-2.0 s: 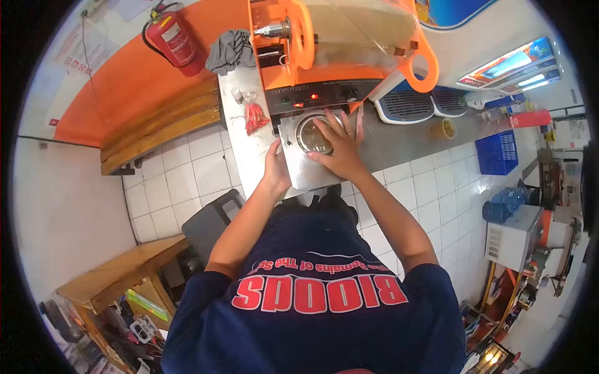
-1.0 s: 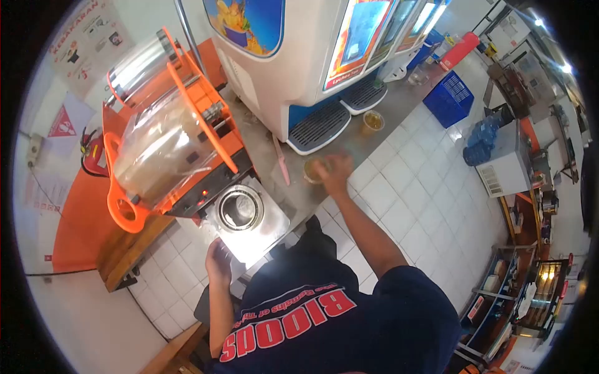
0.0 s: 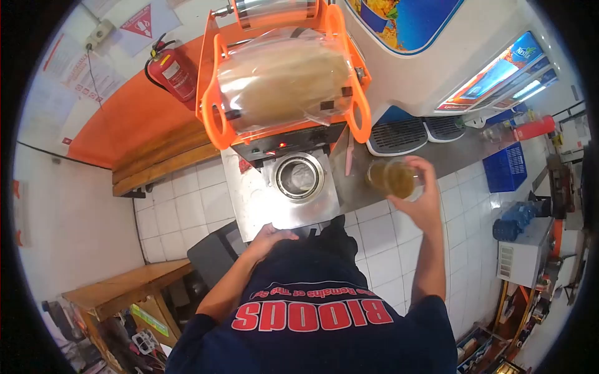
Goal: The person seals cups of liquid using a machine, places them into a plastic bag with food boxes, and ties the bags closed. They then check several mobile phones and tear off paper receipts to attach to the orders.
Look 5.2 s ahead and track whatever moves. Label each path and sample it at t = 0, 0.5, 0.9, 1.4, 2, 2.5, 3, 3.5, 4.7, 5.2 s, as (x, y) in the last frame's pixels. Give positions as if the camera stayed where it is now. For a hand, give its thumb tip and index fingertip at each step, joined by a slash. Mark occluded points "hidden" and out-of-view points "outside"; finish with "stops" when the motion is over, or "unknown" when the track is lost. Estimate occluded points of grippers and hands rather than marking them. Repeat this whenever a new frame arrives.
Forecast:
clear plastic cup of tea: (401, 180) (293, 179) (295, 179) (300, 175) stops
sliding metal cup tray of the sealer: (303, 192) (303, 192) (303, 192) (299, 192) (298, 191) (299, 174) (319, 174) (292, 160) (285, 160) (285, 160)
used film roll on orange spool: (284, 82) (284, 82) (284, 82) (273, 83) (277, 82) (298, 99) (290, 85) stops
metal sealer lever with black grip: outside outside outside outside outside outside outside outside (433, 89) (391, 166)
left hand: (288, 235)/(294, 229) (271, 225)/(276, 218) (198, 205)/(192, 192) (299, 116)/(301, 52) (307, 119)/(318, 51) (317, 137)/(359, 101) (291, 221)/(290, 209) (285, 162)/(288, 159) (286, 153)/(289, 152) (283, 153)/(288, 151)
right hand: (393, 197)/(411, 163) (288, 197)/(294, 170) (292, 202)/(301, 168) (320, 231)/(319, 226) (318, 224)/(316, 225) (314, 201)/(313, 204) (383, 185)/(384, 178) outside (508, 104)/(475, 105) (423, 234)/(401, 225)

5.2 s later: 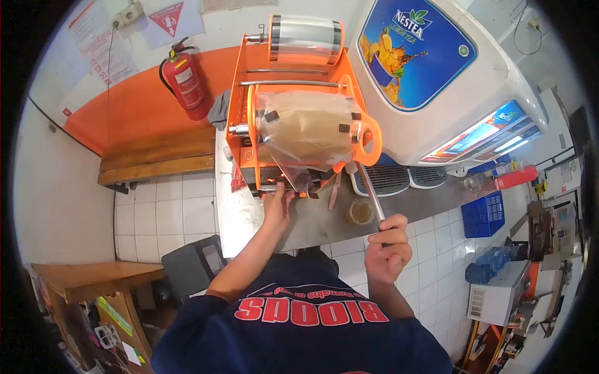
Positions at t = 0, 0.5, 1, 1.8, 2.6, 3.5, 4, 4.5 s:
sliding metal cup tray of the sealer: (279, 188) (279, 188) (283, 199) (289, 217) (286, 224) (286, 224) (286, 224) (291, 222)
metal sealer lever with black grip: (376, 206) (408, 50) (370, 25) hidden hidden hidden hidden hidden
left hand: (279, 181)/(283, 180) (277, 182)/(285, 183) (296, 189)/(320, 134) (289, 150)/(307, 130) (219, 197)/(219, 196) (272, 188)/(270, 186) (251, 193)/(251, 189) (277, 208)/(281, 202)
right hand: (398, 261)/(380, 254) (426, 19)/(422, 3) (289, 210)/(289, 203) (294, 247)/(297, 237) (324, 243)/(331, 237) (298, 184)/(301, 183) (317, 224)/(320, 218) (300, 250)/(300, 245)

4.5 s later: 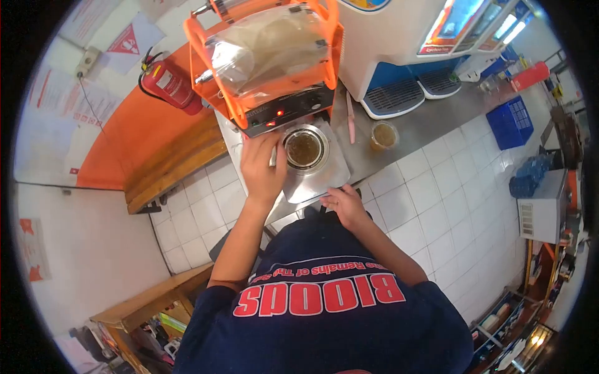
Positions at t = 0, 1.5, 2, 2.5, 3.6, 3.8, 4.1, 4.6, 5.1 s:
sliding metal cup tray of the sealer: (312, 165) (312, 166) (308, 158) (292, 136) stops
used film roll on orange spool: (267, 51) (244, 42) (246, 48) (290, 47) (266, 45) stops
metal sealer lever with black grip: hidden hidden hidden hidden outside outside outside (383, 94) (379, 102)
left hand: (282, 146)/(282, 137) (254, 51)/(258, 8) (259, 59)/(263, 7) (298, 82)/(306, 35) (284, 126)/(288, 126) stops
right hand: (330, 190)/(329, 185) (327, 191)/(329, 190) (323, 181)/(324, 179) (304, 140)/(307, 145) unknown

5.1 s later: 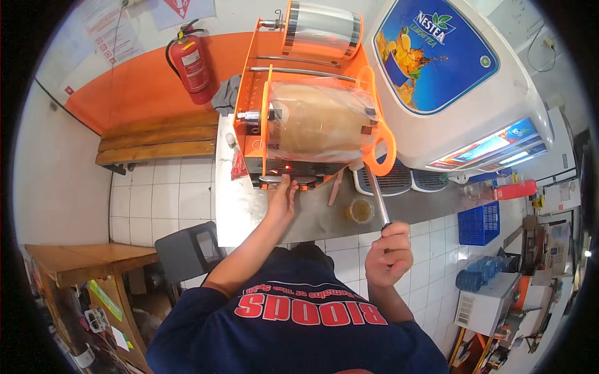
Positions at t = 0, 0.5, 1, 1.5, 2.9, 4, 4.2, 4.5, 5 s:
clear plastic cup of tea: (287, 194) (287, 194) (287, 194) (287, 194) (287, 194) (284, 197) (286, 198) (285, 197) (301, 206)
sliding metal cup tray of the sealer: (285, 180) (285, 180) (285, 180) (288, 185) (274, 222) (274, 222) (274, 222) (274, 222) (280, 217)
metal sealer lever with black grip: (380, 206) (428, 54) (391, 42) hidden hidden hidden hidden hidden hidden
left hand: (283, 173)/(285, 174) (283, 173)/(287, 174) (273, 203)/(273, 186) (302, 154)/(323, 111) (268, 197)/(261, 184) (242, 179)/(254, 183) (244, 198)/(263, 203) (251, 196)/(277, 202) (264, 212)/(279, 214)
right hand: (404, 267)/(383, 258) (461, 23)/(451, 10) (295, 212)/(294, 201) (287, 199)/(291, 194) (288, 194)/(288, 183) (275, 207)/(281, 188) (275, 214)/(285, 190) (277, 214)/(290, 184) (288, 220)/(319, 192)

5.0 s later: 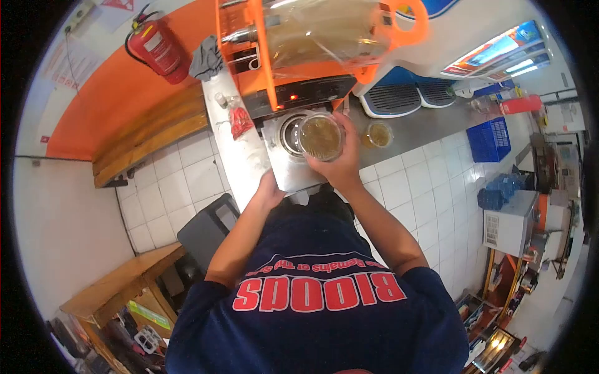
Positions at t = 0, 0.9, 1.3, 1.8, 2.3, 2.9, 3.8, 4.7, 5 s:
clear plastic cup of tea: (377, 136) (377, 136) (377, 134) (345, 249) (355, 361) outside outside stops
clear plastic cup of tea: (320, 137) (439, 158) (423, 142) (377, 171) (314, 356) outside outside stops
sliding metal cup tray of the sealer: (298, 159) (286, 119) (286, 119) (286, 119) hidden hidden hidden hidden hidden
left hand: (279, 159)/(295, 157) (346, 168)/(345, 152) (392, 142)/(382, 125) (368, 253)/(338, 249) (363, 361)/(353, 370) outside outside outside outside
right hand: (310, 157)/(336, 116) (433, 157)/(450, 155) (416, 144)/(432, 133) (375, 185)/(379, 168) (324, 362)/(316, 362) outside outside outside outside

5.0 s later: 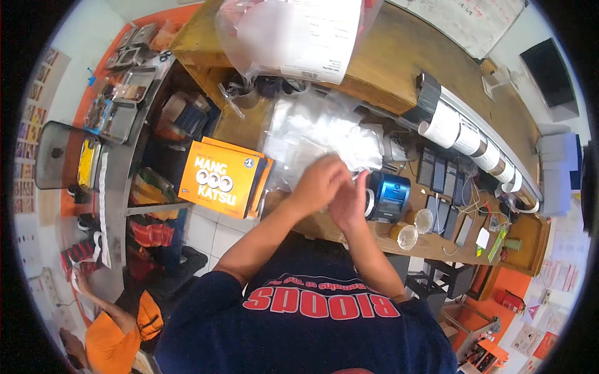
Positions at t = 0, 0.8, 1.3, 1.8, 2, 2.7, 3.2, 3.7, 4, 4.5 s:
clear plastic bag: (323, 157) (393, 241) (331, 254) (292, 262) (282, 258) (264, 260) (258, 286) (263, 297) (250, 303) (227, 309)
left hand: (347, 176)/(342, 176) (339, 246)/(354, 244) (304, 289)/(302, 278) (250, 300)/(254, 295) (231, 305)/(235, 300) (232, 308)/(236, 304) (265, 324)/(252, 316) (245, 325)/(244, 320) (237, 331)/(237, 323) (218, 338)/(220, 333)
right hand: (362, 171)/(331, 165) (448, 265)/(438, 231) (396, 290)/(383, 255) (349, 290)/(334, 261) (333, 267)/(324, 244) (310, 243)/(317, 229) (254, 310)/(250, 303) (264, 327)/(253, 314) (249, 325)/(239, 321) (238, 337)/(225, 327)

